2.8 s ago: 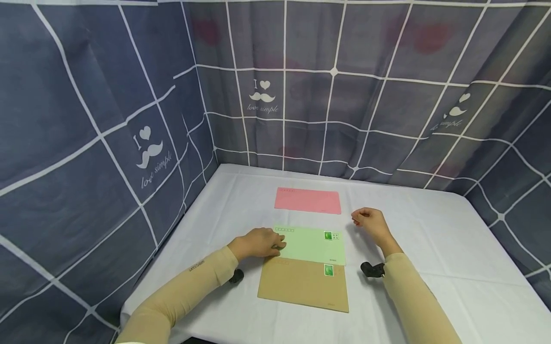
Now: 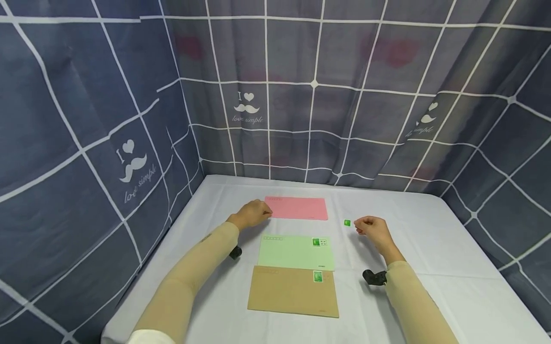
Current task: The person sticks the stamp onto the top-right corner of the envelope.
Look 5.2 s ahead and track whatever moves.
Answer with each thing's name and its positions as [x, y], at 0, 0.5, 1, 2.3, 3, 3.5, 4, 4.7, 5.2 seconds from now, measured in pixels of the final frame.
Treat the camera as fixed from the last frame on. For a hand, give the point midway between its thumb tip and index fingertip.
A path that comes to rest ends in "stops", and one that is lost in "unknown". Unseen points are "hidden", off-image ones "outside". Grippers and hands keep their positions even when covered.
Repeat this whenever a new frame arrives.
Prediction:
right hand: [355, 224] [356, 230] [356, 235] [365, 237] [362, 237] [361, 234] [361, 232] [358, 230] [356, 226]

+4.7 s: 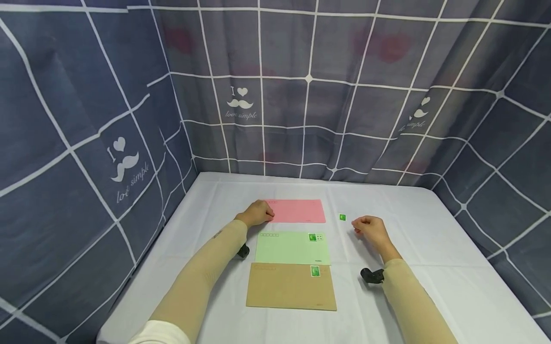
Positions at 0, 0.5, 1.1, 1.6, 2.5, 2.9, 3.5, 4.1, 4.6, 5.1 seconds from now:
right hand: [353, 225] [352, 221] [350, 218] [345, 217] [349, 217] [350, 218] [349, 220] stops

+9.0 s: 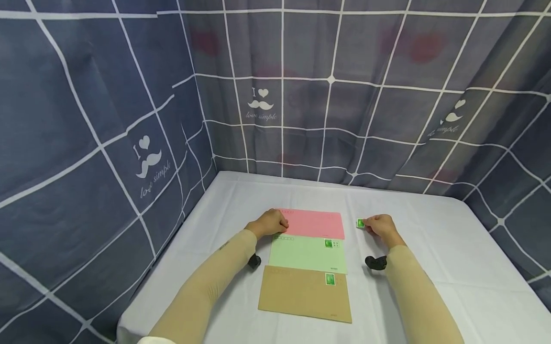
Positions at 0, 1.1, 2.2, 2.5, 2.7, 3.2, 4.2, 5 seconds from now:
green postage stamp: [361, 224] [353, 221] [343, 217] [343, 217] [342, 217] [339, 217] [332, 214] [327, 215]
right hand: [365, 225] [356, 222] [347, 218] [346, 218] [345, 218] [341, 218] [335, 216] [330, 216]

